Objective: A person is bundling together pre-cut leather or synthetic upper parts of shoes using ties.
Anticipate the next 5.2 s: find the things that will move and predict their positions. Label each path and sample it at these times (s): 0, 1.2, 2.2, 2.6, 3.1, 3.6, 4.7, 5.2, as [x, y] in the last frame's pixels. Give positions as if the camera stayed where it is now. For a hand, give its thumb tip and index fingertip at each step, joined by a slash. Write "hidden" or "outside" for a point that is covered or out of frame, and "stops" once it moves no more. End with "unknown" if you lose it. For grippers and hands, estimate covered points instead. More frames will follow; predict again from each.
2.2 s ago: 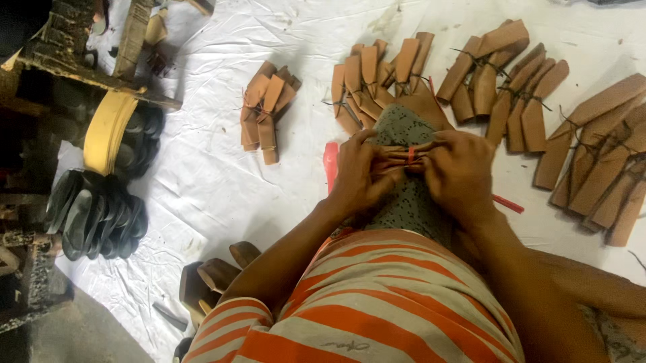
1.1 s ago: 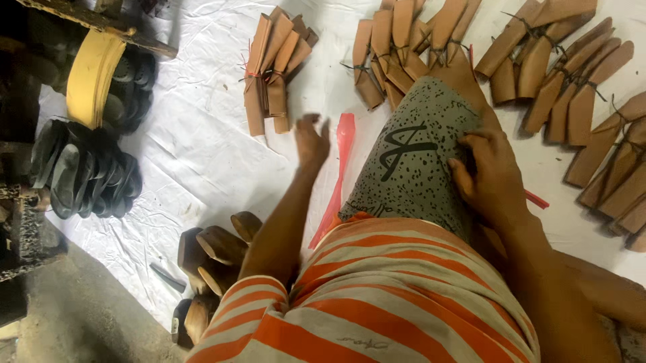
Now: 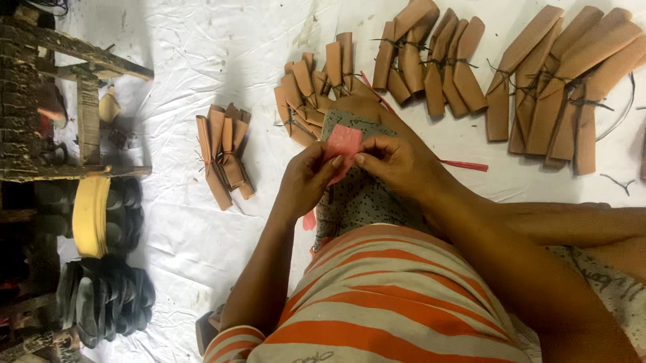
wide pink plastic raffia strip: [335, 161] [165, 268] [263, 264] stops
thin pink raffia tie: hidden [331, 154] [364, 160] stops
bundle of brown shoe uppers with red tie: hidden hidden outside outside outside outside [532, 53] [563, 44]
left hand: [341, 156]/[336, 164] [122, 256]/[122, 243] [276, 129]/[268, 129] [355, 95]/[349, 91] [527, 77]/[519, 82] [510, 79]/[491, 82] [536, 59]/[518, 57] [396, 43]/[384, 37]
right hand: [354, 155]/[355, 153] [402, 145]/[400, 146] outside outside outside outside [509, 98]/[528, 78] [534, 75]/[539, 79]

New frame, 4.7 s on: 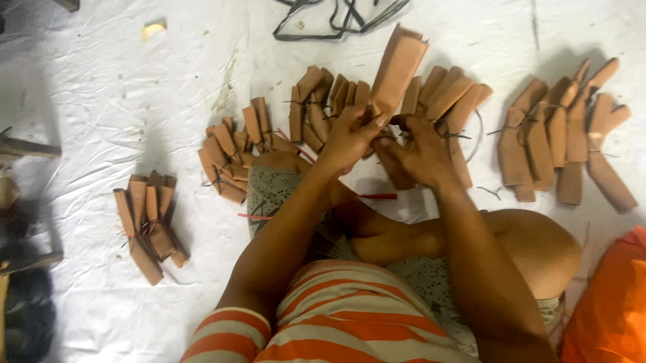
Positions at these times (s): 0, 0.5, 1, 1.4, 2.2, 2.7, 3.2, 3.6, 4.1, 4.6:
bundle of brown shoe uppers with red tie: [387, 109] [406, 101] [388, 106] [355, 120] [352, 136] [348, 132] [343, 132] [336, 133] [288, 170] [267, 215]
folded brown uppers with black tie: hidden [296, 109] [354, 101] hidden hidden hidden hidden hidden hidden hidden
small folded brown uppers with black tie: [214, 179] [214, 179] [214, 179] [214, 179] [215, 182] [246, 130] hidden hidden hidden hidden
left hand: [388, 114]/[380, 112] [299, 102]/[288, 98] [348, 104]/[346, 105] [351, 119]/[342, 103] [217, 183]/[203, 190] [246, 151]/[255, 150] [341, 142]/[343, 134] [334, 140]/[321, 128] [292, 179]/[283, 158] [270, 233]/[254, 220]
right hand: [380, 144]/[391, 127] [393, 124]/[399, 127] [382, 129]/[381, 126] [366, 136]/[368, 150] [355, 153]/[373, 170] [348, 154]/[358, 163] [343, 149]/[337, 150] [340, 152]/[333, 161] [312, 203]/[306, 184] [287, 223]/[287, 212]

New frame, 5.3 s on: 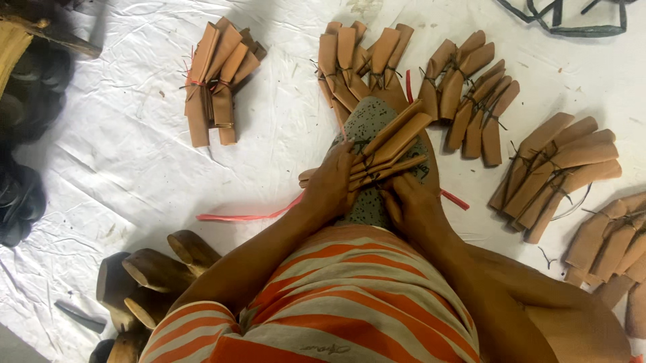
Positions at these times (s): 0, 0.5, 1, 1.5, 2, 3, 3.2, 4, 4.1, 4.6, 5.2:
thin pink raffia tie: [344, 135] [353, 146] [415, 177] [413, 174] [403, 194] [414, 198] hidden hidden hidden hidden hidden
bundle of brown shoe uppers with red tie: [366, 163] [368, 166] [406, 201] [396, 165] [382, 190] [386, 193] [402, 181] [398, 173] [397, 176] [397, 166] [402, 168]
left hand: [362, 182]/[356, 149] [353, 177]/[359, 157] [388, 207]/[398, 186] [378, 167]/[385, 157] [386, 178]/[382, 170] [380, 169]/[387, 161] [396, 163]/[396, 158] [402, 178]/[399, 174] [398, 178]/[400, 174] [393, 163]/[382, 166] [399, 170]/[396, 170]
right hand: [383, 192]/[386, 191] [396, 206]/[398, 201] [406, 170]/[398, 170] [411, 188]/[405, 186] [392, 173]/[397, 182] [399, 178]/[405, 188] [408, 175]/[421, 182] [407, 168]/[408, 176] [406, 170]/[407, 174] [410, 170]/[406, 167] [413, 169]/[408, 167]

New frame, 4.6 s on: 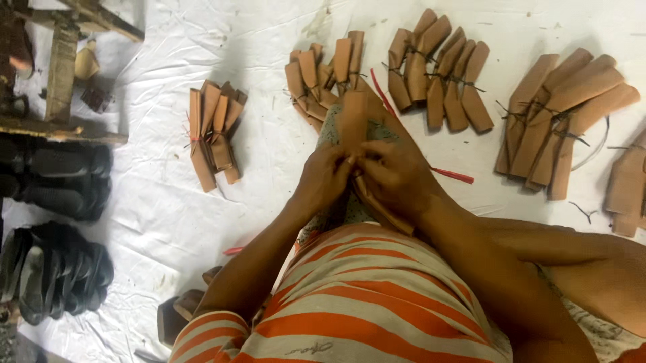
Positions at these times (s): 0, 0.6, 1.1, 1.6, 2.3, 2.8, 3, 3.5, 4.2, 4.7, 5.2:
bundle of brown shoe uppers with red tie: [355, 159] [364, 160] [360, 162] [364, 165] [334, 143] [351, 158] stops
left hand: [356, 157]/[350, 163] [364, 163]/[362, 163] [359, 155]/[358, 163] [359, 157]/[355, 162] [331, 127]/[326, 127] [346, 141]/[337, 151] [349, 154]/[349, 155] [351, 165]/[355, 164] [341, 159]/[341, 159] [344, 160]/[343, 158] [345, 164]/[346, 163]
right hand: [359, 159]/[357, 158] [372, 158]/[368, 157] [368, 165]/[370, 160] [374, 160]/[376, 159] [350, 163]/[359, 169] [351, 182]/[348, 182] [347, 180]/[353, 180] [356, 153]/[357, 168] [348, 160]/[346, 154] [347, 164]/[351, 164] [350, 160]/[349, 158]

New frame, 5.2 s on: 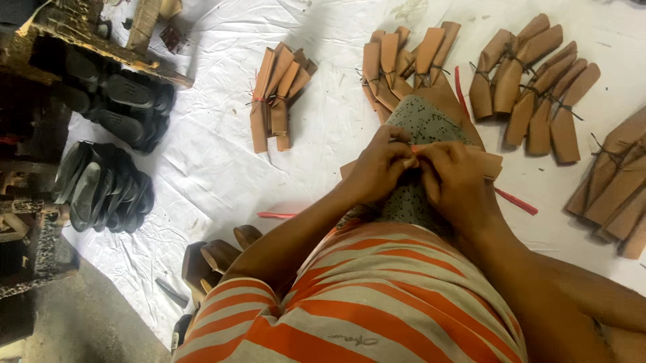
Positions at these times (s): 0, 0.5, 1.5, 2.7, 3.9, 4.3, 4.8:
left hand: [411, 160]/[412, 160] [410, 158]/[410, 159] [407, 158]/[414, 158] [409, 155]/[408, 158] [254, 125]/[252, 130] [256, 128]/[256, 130] [302, 130]/[299, 125]
right hand: [421, 158]/[421, 155] [411, 154]/[417, 154] [413, 167]/[407, 158] [410, 157]/[411, 155] [432, 174]/[440, 149] [434, 175]/[441, 150] [425, 186]/[435, 145]

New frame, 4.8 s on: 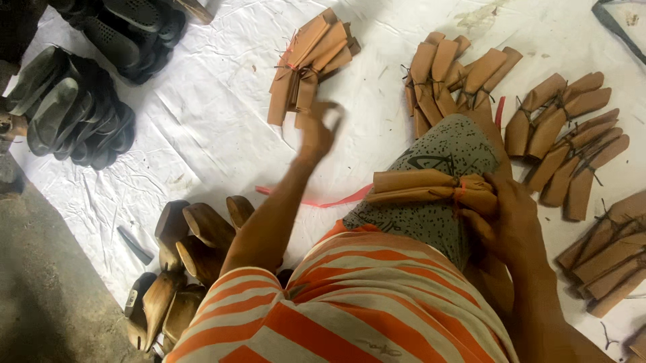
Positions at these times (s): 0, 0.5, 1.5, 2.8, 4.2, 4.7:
bundle of brown shoe uppers with red tie: [289, 67] [289, 67] [289, 67] [349, 66] [393, 81] [320, 79]
bundle of brown shoe uppers with red tie: [450, 191] [508, 180] [346, 90] [385, 81] stops
left hand: [339, 113]/[338, 107] [453, 198]/[465, 151] [336, 106]/[317, 89] [331, 87]/[337, 64] [382, 121]/[373, 84] [348, 50]/[344, 69]
right hand: [462, 213]/[485, 175] [486, 207]/[478, 189] [443, 208]/[433, 191] [447, 208]/[435, 197] stops

